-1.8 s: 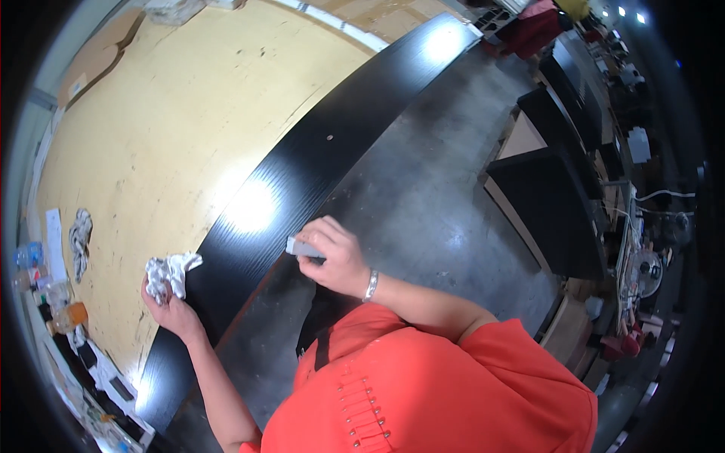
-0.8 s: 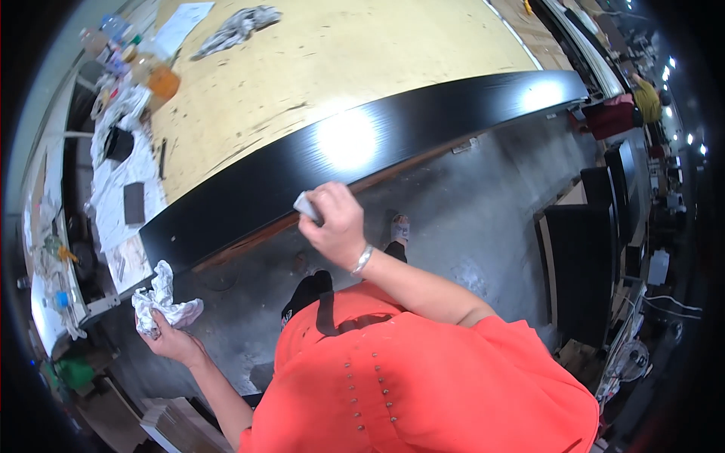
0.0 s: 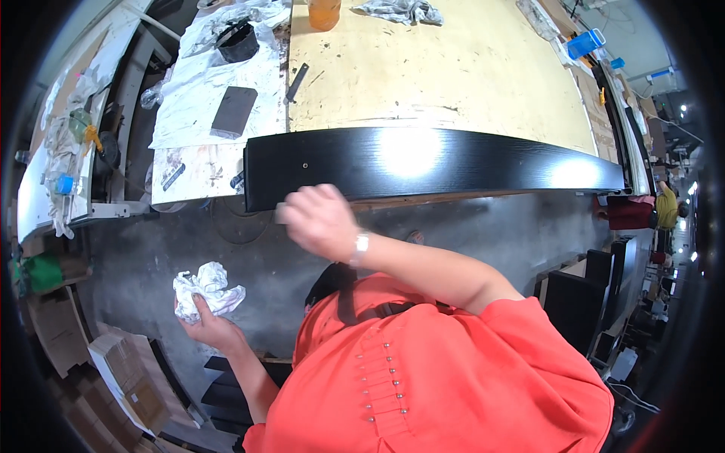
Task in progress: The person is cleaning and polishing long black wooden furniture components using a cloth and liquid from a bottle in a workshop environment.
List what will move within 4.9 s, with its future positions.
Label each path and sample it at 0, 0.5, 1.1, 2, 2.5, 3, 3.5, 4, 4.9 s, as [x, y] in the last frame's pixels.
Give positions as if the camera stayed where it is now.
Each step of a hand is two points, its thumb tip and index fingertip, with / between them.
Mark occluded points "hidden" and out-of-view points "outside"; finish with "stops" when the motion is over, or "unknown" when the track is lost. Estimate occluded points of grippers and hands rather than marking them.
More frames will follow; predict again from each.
crumpled white cloth: [206, 292] [355, 157] [348, 165] [448, 166] [489, 146] [219, 222] [342, 174] [364, 184] [208, 196]
small grey sanding block: [282, 212] [452, 163] [190, 119] [184, 123] stops
left hand: [194, 295]/[181, 288] [369, 183]/[351, 131] [196, 125]/[185, 116] [415, 149]/[425, 132] [491, 171]/[505, 143] [245, 226]/[237, 218] [358, 208]/[353, 193] [366, 208]/[365, 196] [218, 219]/[209, 208]
right hand: [301, 222]/[297, 218] [463, 170]/[462, 149] [352, 193]/[363, 135] [475, 192]/[478, 181] [523, 163]/[527, 137] [495, 200]/[490, 142] stops

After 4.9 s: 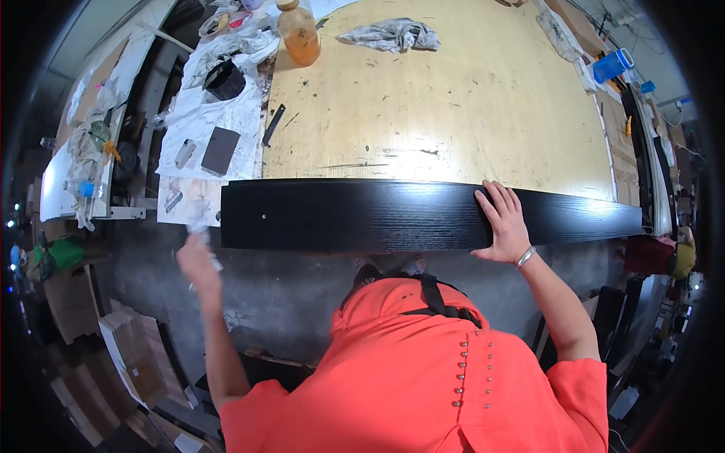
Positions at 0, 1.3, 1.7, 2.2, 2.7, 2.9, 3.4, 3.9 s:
crumpled white cloth: [199, 224] [575, 206] [587, 204] [632, 243] [624, 233] [641, 206] [567, 102] [553, 123]
left hand: [203, 247]/[197, 237] [524, 208]/[531, 196] [514, 202]/[509, 184] [510, 202]/[498, 184] [510, 202]/[492, 183] [510, 200]/[494, 183] [510, 198]/[496, 181] [545, 185]/[534, 177]
right hand: [475, 249]/[478, 192] [581, 224]/[583, 214] [599, 216]/[600, 205] [635, 244]/[637, 241] [631, 234]/[632, 233] [641, 214]/[643, 210] [579, 119]/[578, 107] [580, 222]/[589, 210]

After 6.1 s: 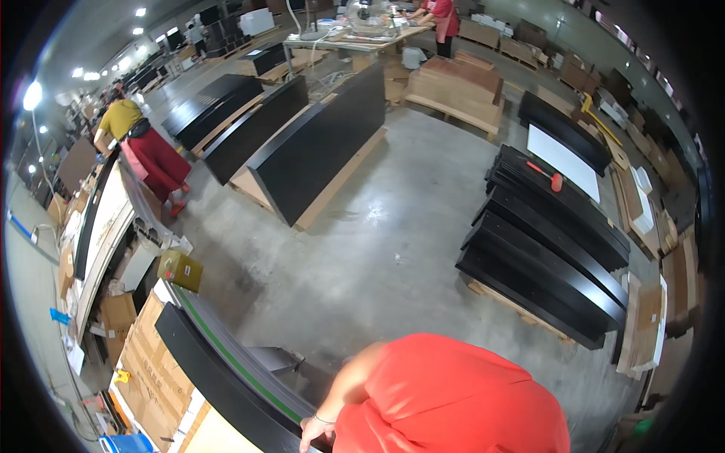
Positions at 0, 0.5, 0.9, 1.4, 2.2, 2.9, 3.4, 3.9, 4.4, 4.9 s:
left hand: outside [299, 450]/[281, 451] [291, 445]/[276, 444] outside outside stops
right hand: [301, 449]/[309, 441] [290, 441]/[298, 435] [291, 440]/[299, 433] [303, 451]/[311, 445] [325, 432]/[319, 450] [311, 433]/[304, 439] [262, 385]/[264, 381] [277, 427]/[254, 428] [278, 397]/[242, 406] [303, 424]/[301, 437]

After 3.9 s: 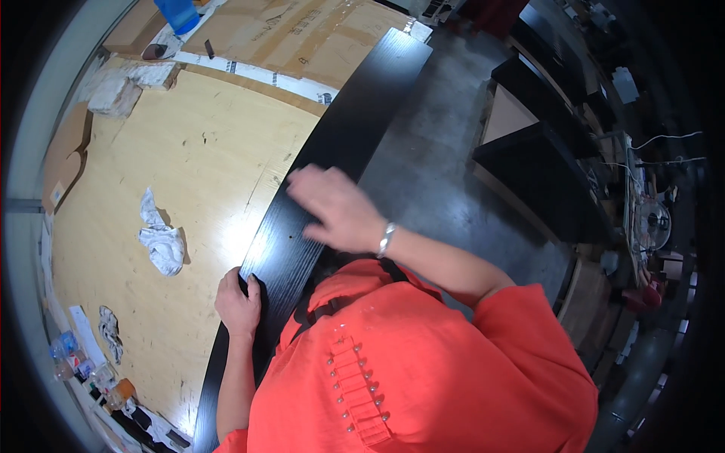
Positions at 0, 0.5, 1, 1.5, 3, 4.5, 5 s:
stack of long black wooden boards: [289, 240] [289, 240] [289, 240] [281, 238] [198, 309] [249, 262] [261, 238]
left hand: [249, 277]/[238, 269] [250, 277]/[238, 268] [246, 277]/[235, 269] [243, 274]/[234, 268] [229, 325]/[180, 301] [190, 318]/[165, 298] [183, 264]/[169, 245]
right hand: [316, 215]/[307, 185] [353, 205]/[335, 162] [315, 236]/[300, 241] [310, 234]/[293, 236] [264, 228]/[219, 219] [274, 275]/[247, 258] [267, 277]/[248, 266]

